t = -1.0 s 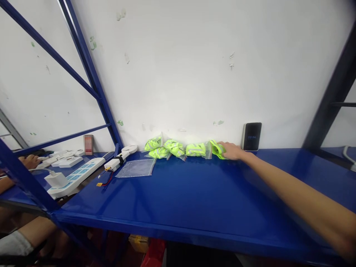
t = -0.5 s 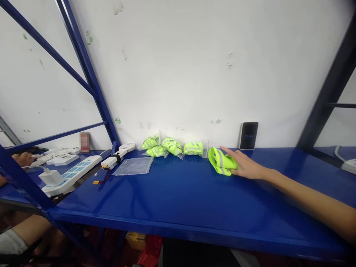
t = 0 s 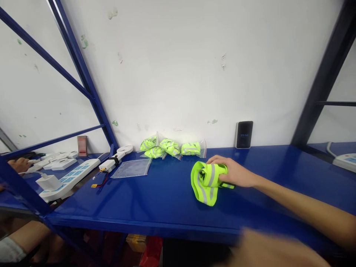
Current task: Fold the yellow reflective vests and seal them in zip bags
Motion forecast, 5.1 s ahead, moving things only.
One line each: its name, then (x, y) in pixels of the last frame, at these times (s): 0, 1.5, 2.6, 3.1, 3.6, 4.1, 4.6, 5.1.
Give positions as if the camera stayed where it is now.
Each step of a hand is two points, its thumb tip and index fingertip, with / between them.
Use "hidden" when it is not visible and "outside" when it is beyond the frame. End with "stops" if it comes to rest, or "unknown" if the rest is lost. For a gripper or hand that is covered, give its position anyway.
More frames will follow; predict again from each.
yellow reflective strap vest: (209, 180) (188, 201) (194, 210) (207, 195) (202, 195) (212, 197) (209, 198) (208, 198)
left hand: (217, 190)/(219, 184) (183, 167)/(188, 170) (182, 175)/(188, 178) (196, 163)/(198, 145) (189, 154)/(191, 158) (196, 160)/(198, 157) (197, 160)/(196, 150) (200, 164)/(200, 155)
right hand: (219, 178)/(208, 172) (216, 199)/(200, 164) (210, 197)/(194, 186) (206, 154)/(207, 152) (211, 164)/(205, 147) (213, 151)/(211, 156) (209, 165)/(203, 155) (207, 163)/(204, 155)

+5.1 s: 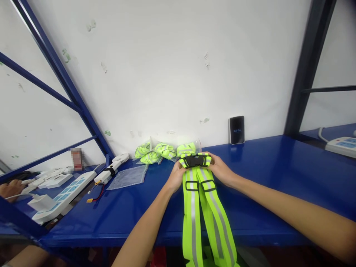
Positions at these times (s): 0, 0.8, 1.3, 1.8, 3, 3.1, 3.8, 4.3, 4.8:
yellow reflective strap vest: (204, 202) (211, 206) (207, 203) (206, 202) (208, 204) (208, 204) (204, 203) stops
left hand: (193, 167)/(193, 157) (195, 165)/(203, 161) (193, 163)/(189, 153) (189, 163)/(184, 153) (195, 167)/(193, 158) (195, 168)/(193, 158) (191, 161)/(193, 157) (191, 161)/(199, 159) (193, 167)/(189, 154)
right hand: (200, 165)/(196, 158) (205, 166)/(198, 157) (203, 163)/(204, 146) (200, 162)/(200, 154) (199, 166)/(198, 153) (199, 166)/(199, 153) (203, 159)/(203, 156) (200, 162)/(199, 150) (198, 160)/(203, 145)

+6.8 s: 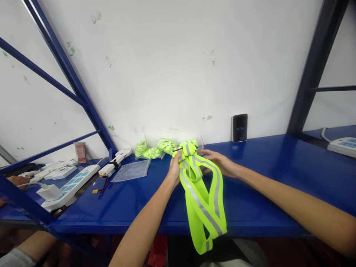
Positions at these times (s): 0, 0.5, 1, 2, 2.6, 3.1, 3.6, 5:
yellow reflective strap vest: (200, 187) (198, 185) (197, 185) (199, 188) (198, 188) (201, 187) (196, 173) (200, 173)
left hand: (183, 151)/(187, 151) (186, 154)/(186, 150) (181, 150)/(186, 149) (190, 154)/(184, 150) (193, 160)/(185, 148) (195, 160)/(188, 147) (187, 156)/(193, 155) (204, 167)/(199, 155)
right hand: (206, 158)/(199, 153) (202, 159)/(200, 163) (199, 161)/(201, 160) (195, 167)/(194, 152) (198, 168)/(195, 152) (199, 160)/(195, 148) (202, 157)/(206, 149) (205, 157)/(201, 146)

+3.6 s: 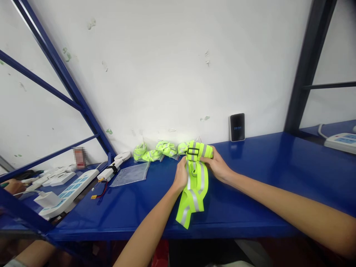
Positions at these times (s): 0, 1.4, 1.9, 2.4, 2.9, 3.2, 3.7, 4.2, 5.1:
yellow reflective strap vest: (195, 174) (199, 174) (199, 175) (197, 177) (198, 164) (193, 166) (197, 154) (201, 157) (200, 169)
left hand: (185, 157)/(192, 156) (202, 167)/(198, 156) (205, 173)/(200, 162) (190, 155)/(201, 158) (197, 166)/(194, 155) (194, 166)/(190, 156) (185, 154)/(196, 157) (194, 170)/(193, 163) (203, 178)/(195, 162)
right hand: (200, 158)/(204, 150) (204, 157)/(199, 147) (206, 161)/(198, 151) (204, 161)/(196, 153) (201, 164)/(199, 144) (200, 164)/(194, 152) (200, 162)/(199, 156) (203, 160)/(201, 145) (204, 167)/(195, 160)

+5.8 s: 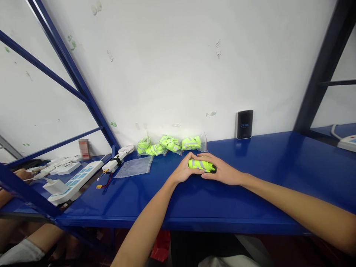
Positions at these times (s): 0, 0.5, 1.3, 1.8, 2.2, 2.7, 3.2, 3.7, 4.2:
yellow reflective strap vest: (201, 165) (199, 163) (201, 168) (202, 168) (209, 154) (210, 155) (210, 159) (208, 163) (209, 165)
clear zip bag: (135, 167) (135, 167) (131, 168) (150, 154) (185, 147) (183, 157) (184, 164) (186, 168) (187, 172)
left hand: (204, 171)/(199, 162) (200, 161)/(196, 162) (151, 160)/(149, 158) (157, 153)/(160, 151) (193, 147)/(197, 145) (204, 164)/(202, 148) (209, 170)/(201, 147) (213, 178)/(203, 154) (212, 181)/(202, 157)
right hand: (203, 174)/(194, 158) (203, 172)/(192, 159) (202, 165)/(199, 159) (202, 159)/(200, 158) (212, 145)/(210, 147) (212, 145)/(210, 147) (209, 150)/(207, 151) (208, 152)/(206, 154) (211, 154)/(210, 158)

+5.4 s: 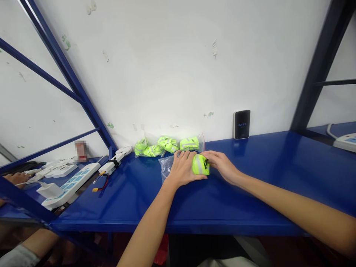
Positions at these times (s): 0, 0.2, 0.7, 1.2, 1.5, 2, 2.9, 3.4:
yellow reflective strap vest: (199, 165) (192, 165) (182, 173) (180, 183) (180, 181) (182, 183) stops
clear zip bag: (179, 169) (177, 169) (185, 171) (185, 180) (185, 178) (186, 180) stops
left hand: (208, 179)/(198, 155) (204, 177)/(196, 157) (215, 179)/(207, 154) (203, 160)/(198, 156) (197, 155)/(198, 162) (197, 158)/(196, 166) (198, 161)/(199, 166) (199, 161)/(197, 167)
right hand: (203, 155)/(200, 156) (204, 162)/(196, 158) (208, 164)/(199, 146) (202, 157)/(197, 153) (198, 166)/(200, 170) (200, 171)/(202, 172) (200, 168)/(202, 174) (200, 167)/(201, 174)

